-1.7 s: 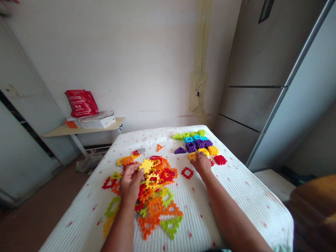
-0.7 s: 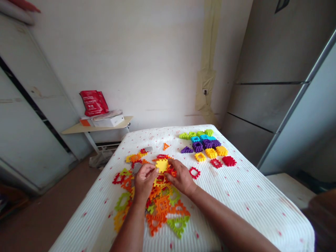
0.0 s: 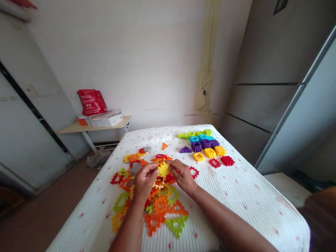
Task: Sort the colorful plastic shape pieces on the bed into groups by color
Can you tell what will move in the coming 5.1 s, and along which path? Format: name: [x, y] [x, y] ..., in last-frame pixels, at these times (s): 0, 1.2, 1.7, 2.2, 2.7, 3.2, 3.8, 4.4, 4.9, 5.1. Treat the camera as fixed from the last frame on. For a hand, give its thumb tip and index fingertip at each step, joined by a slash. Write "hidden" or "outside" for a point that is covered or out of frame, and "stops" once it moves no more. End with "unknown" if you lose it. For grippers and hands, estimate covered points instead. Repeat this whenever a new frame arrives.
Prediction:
solid yellow square piece: [164, 169] [220, 148] stops
yellow square piece with round hole: [159, 182] [159, 182] [159, 182] [159, 174] [156, 164] [157, 164] [162, 167] [163, 167] [198, 154] [197, 154]
left hand: [158, 170]/[157, 167] [152, 168]/[150, 166] [156, 175]/[160, 170] [155, 171]/[157, 169] [153, 168]/[150, 159] [153, 168]/[150, 167] [158, 169]/[155, 166] [160, 169]/[156, 166] [152, 168]/[151, 165] [149, 167]/[149, 165]
right hand: [172, 167]/[166, 163] [221, 150]/[223, 149] [219, 150]/[223, 149] [217, 146]/[217, 144] [205, 148]/[204, 146] [174, 170]/[170, 166] [164, 178]/[164, 161] [167, 173]/[166, 161] [199, 157]/[202, 156] [198, 157]/[201, 156]

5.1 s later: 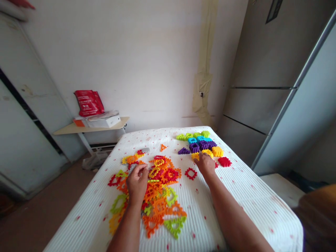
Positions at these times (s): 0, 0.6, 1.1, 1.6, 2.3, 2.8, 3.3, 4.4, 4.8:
yellow square piece with round hole: [154, 173] [154, 175] [156, 168] [155, 165] [161, 168] [191, 154] [195, 156] stops
yellow window grid piece: [159, 162] [159, 162] [159, 162] [159, 162] [159, 162] [159, 162] [159, 162] [154, 158] [162, 161]
left hand: [147, 168]/[147, 166] [156, 176]/[157, 173] [152, 174]/[156, 166] [149, 166]/[146, 157] [154, 168]/[150, 156] [151, 167]/[147, 158] [151, 168]/[149, 161] [156, 169]/[156, 160] [151, 169]/[154, 163]
right hand: [196, 159]/[199, 157] [195, 156]/[196, 156] [189, 157]/[189, 158] [177, 166]/[175, 162] [163, 178]/[163, 164] [191, 157]/[193, 153] [196, 159]/[200, 155] [189, 156]/[189, 156] [174, 169]/[174, 159]

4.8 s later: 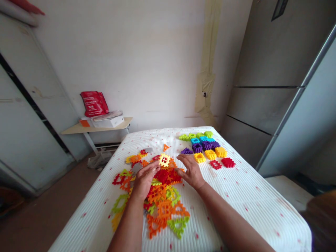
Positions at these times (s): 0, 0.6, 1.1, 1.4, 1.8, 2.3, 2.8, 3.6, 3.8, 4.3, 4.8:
yellow window grid piece: [165, 161] [171, 164] [198, 148] [211, 150] [209, 151] stops
left hand: [155, 168]/[157, 163] [160, 173]/[163, 166] [158, 170]/[159, 166] [158, 170]/[159, 167] [156, 170]/[157, 167] [156, 171]/[160, 169] [164, 170]/[165, 167] [164, 169]/[164, 158] [163, 170]/[164, 159] [161, 170]/[163, 159] [159, 169]/[161, 157]
right hand: [176, 169]/[177, 159] [174, 172]/[172, 161] [198, 153]/[200, 148] [210, 153]/[213, 151] [209, 154]/[213, 153] [207, 153]/[211, 151] [205, 150]/[205, 149] [197, 152]/[195, 152] [196, 152]/[195, 153] [193, 154]/[191, 156] [192, 156]/[191, 158]

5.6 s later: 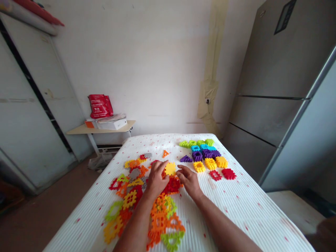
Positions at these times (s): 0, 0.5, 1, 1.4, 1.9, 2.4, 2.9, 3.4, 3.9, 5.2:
solid yellow square piece: [170, 169] [174, 172] [169, 172] [170, 171] [222, 156] [219, 159] stops
solid yellow square piece: hidden hidden hidden hidden hidden hidden hidden [145, 159] hidden [153, 171]
left hand: [165, 174]/[169, 161] [167, 171]/[170, 168] [164, 170]/[165, 170] [165, 169]/[164, 170] [158, 166]/[159, 164] [134, 163]/[136, 161] [140, 159]/[138, 156] [144, 165]/[142, 158] unknown
right hand: [178, 173]/[177, 167] [181, 173]/[178, 167] [174, 179]/[172, 168] [172, 179]/[171, 168] [220, 158]/[223, 156] [219, 161]/[223, 160] [216, 155]/[217, 153] [215, 155]/[214, 153] [213, 155]/[211, 155] [182, 173]/[179, 173]

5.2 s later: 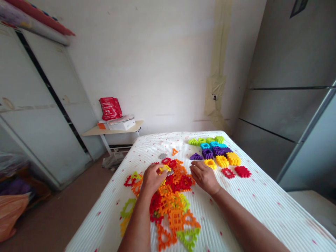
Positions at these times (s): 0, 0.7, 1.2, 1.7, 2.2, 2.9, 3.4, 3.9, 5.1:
solid yellow square piece: [165, 169] [171, 172] [180, 169] [219, 147] [233, 154] [232, 155] [232, 155] [232, 156] [235, 157]
yellow window grid piece: hidden hidden hidden [160, 179] [160, 179] [160, 179] [161, 179] [161, 181] [178, 170]
left hand: [165, 170]/[164, 167] [169, 165]/[167, 175] [175, 168]/[177, 172] [164, 164]/[165, 163] [154, 165]/[153, 165] [154, 166]/[154, 165] [157, 178]/[160, 173] [157, 176]/[159, 177] [169, 170]/[173, 173]
right hand: [193, 170]/[190, 170] [180, 180]/[179, 170] [179, 181]/[181, 167] [217, 155]/[219, 148] [232, 157]/[236, 154] [231, 157]/[236, 155] [232, 158]/[236, 156] [234, 155]/[236, 152] [181, 176]/[182, 170]

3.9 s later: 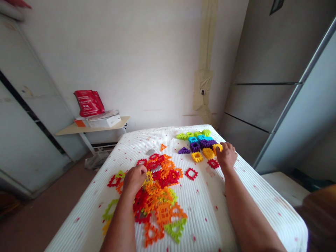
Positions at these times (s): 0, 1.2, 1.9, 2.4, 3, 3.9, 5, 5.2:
yellow window grid piece: [148, 178] [164, 165] [196, 147] [207, 150] stops
yellow triangle piece: hidden hidden hidden hidden hidden [138, 178] [145, 162] [154, 161]
left hand: [144, 173]/[146, 174] [156, 167]/[160, 169] [155, 165]/[159, 163] [153, 164]/[156, 163] [148, 164]/[151, 163] [140, 182]/[138, 180] [137, 161]/[138, 164] [148, 162]/[148, 164]
right hand: [219, 147]/[220, 144] [168, 171]/[169, 165] [196, 153]/[198, 148] [208, 153]/[211, 151] [206, 153]/[211, 151] [206, 150]/[209, 147] [188, 156]/[186, 155] [170, 167]/[168, 163]

